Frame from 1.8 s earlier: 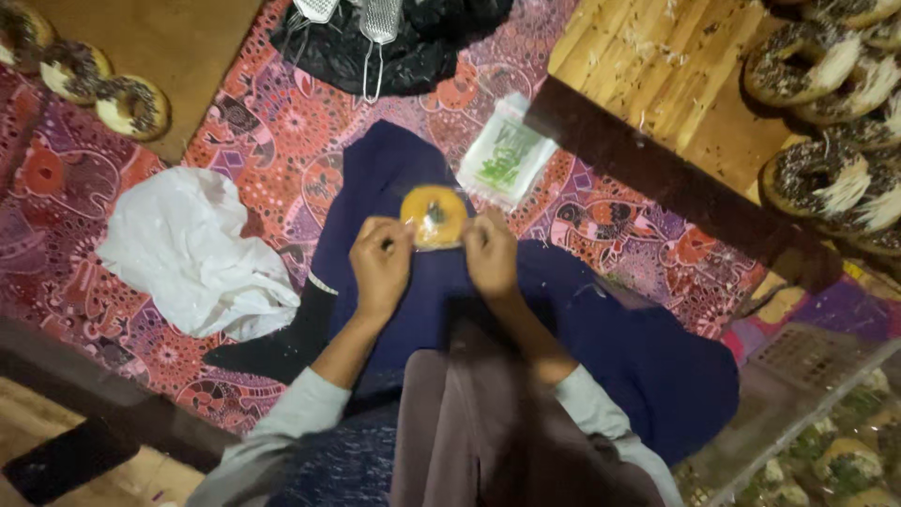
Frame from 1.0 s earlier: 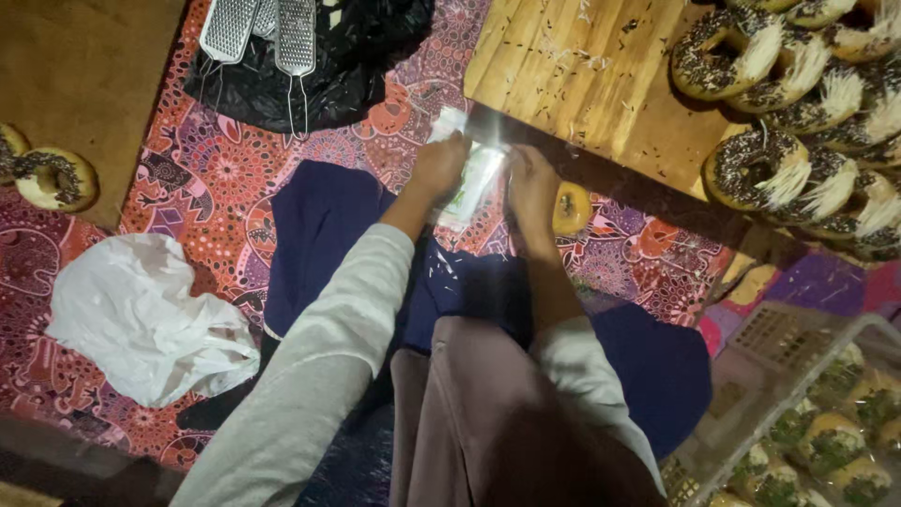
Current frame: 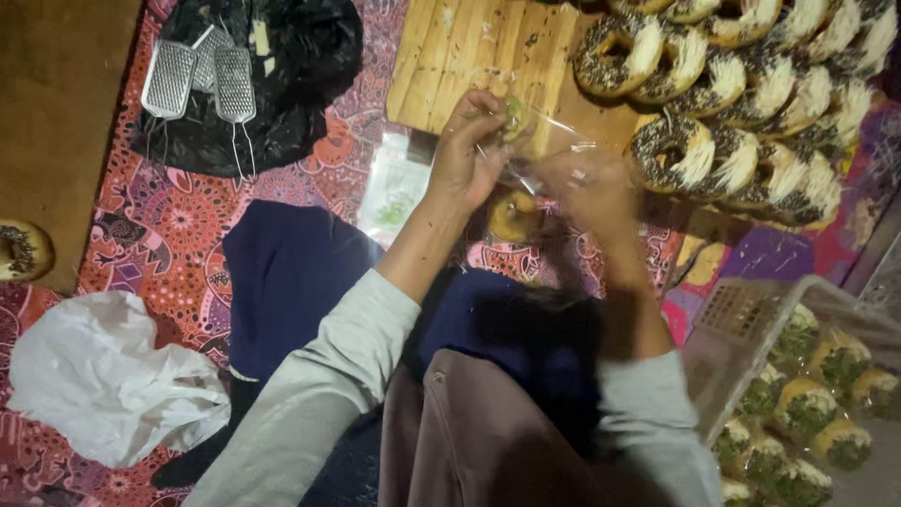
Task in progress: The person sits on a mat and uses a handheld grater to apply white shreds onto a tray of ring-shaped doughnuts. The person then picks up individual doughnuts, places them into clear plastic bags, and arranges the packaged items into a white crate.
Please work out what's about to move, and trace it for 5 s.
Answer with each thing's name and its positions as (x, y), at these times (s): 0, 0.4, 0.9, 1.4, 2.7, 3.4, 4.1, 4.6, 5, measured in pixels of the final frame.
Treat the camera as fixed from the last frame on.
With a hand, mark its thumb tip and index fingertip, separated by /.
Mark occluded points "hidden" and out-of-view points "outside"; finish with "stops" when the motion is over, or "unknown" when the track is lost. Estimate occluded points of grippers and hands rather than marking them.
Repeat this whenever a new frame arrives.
ring doughnut with sprinkles and white shreds: (618, 56) (612, 75) (510, 150) (491, 123) (307, 311) (316, 290) (340, 276) (532, 209) (531, 211)
clear plastic bag with green print: (528, 138) (470, 103) (478, 104) (483, 96) (309, 305) (318, 290) (341, 277) (532, 209) (531, 211)
clear plastic bag with green print: (397, 194) (397, 194) (397, 194) (397, 194) (397, 194) (397, 194) (397, 194) (428, 197) (435, 185)
left hand: (503, 110)/(498, 93) (426, 73)/(460, 68) (421, 92)/(468, 58) (480, 139)/(504, 118) (299, 268)/(308, 260) (255, 260)/(272, 236) (305, 285)/(303, 302) (415, 173)/(418, 157) (440, 195)/(431, 172)
right hand: (533, 163)/(540, 143) (593, 121)/(655, 50) (487, 192)/(546, 140) (489, 159)/(534, 114) (308, 291)/(299, 277) (360, 274)/(348, 252) (377, 266)/(383, 269) (548, 198)/(555, 191) (452, 180)/(456, 172)

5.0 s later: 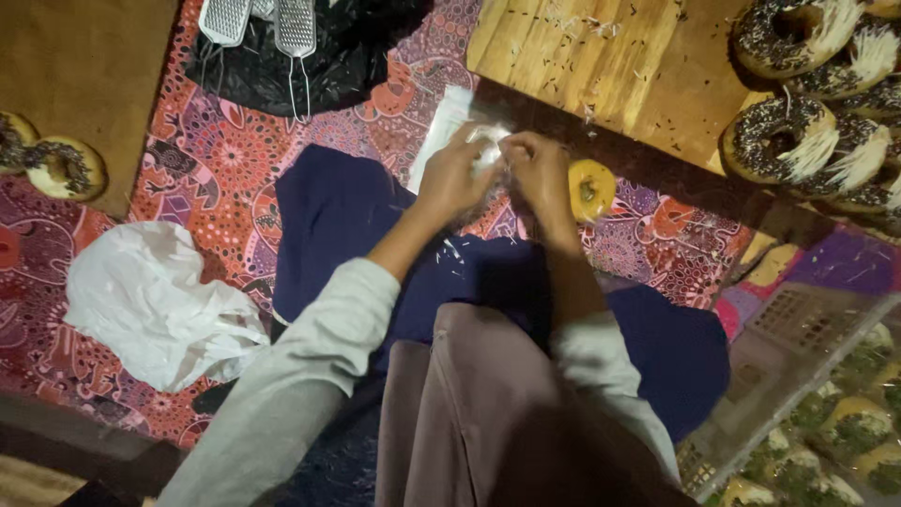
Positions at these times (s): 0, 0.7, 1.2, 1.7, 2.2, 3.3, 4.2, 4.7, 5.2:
ring doughnut with sprinkles and white shreds: (791, 34) (791, 34) (791, 34) (791, 34) (792, 32) (471, 178) (353, 267) (381, 267) (384, 228)
clear plastic bag with green print: (486, 152) (556, 186) (623, 186) (684, 108) (617, 48) (468, 176) (355, 262) (381, 268) (384, 231)
left hand: (491, 163)/(484, 137) (531, 181)/(528, 173) (617, 239)/(633, 232) (670, 123)/(686, 69) outside/(611, 0) (485, 252)/(498, 225) (324, 249)/(335, 235) (343, 222)/(369, 221) (350, 244)/(351, 252)
right hand: (505, 148)/(509, 139) (556, 189)/(559, 165) (633, 205)/(657, 162) (657, 172)/(684, 128) (742, 91)/(848, 1) (490, 207)/(501, 161) (416, 198)/(412, 169) (412, 234)/(390, 227) (423, 228)/(432, 234)

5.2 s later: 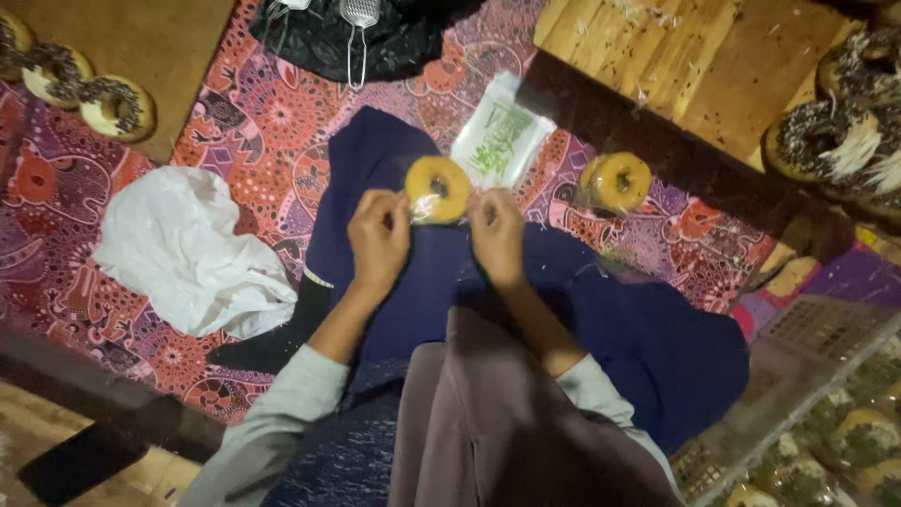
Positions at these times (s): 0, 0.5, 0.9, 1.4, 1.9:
ring doughnut with sprinkles and white shreds: (436, 189) (574, 229) (569, 236) (569, 236) hidden
clear plastic bag with green print: (436, 192) (574, 229) (569, 236) (569, 236) hidden
clear plastic bag with green print: (501, 138) (516, 147) (522, 151) (593, 146) (744, 187)
left hand: (405, 197)/(404, 206) (520, 128)/(528, 119) (520, 141)/(527, 134) (578, 118)/(586, 70) (726, 146)/(727, 124)
right hand: (473, 195)/(481, 202) (609, 194)/(616, 177) (575, 131)/(596, 121) (618, 165)/(642, 139) (744, 215)/(763, 188)

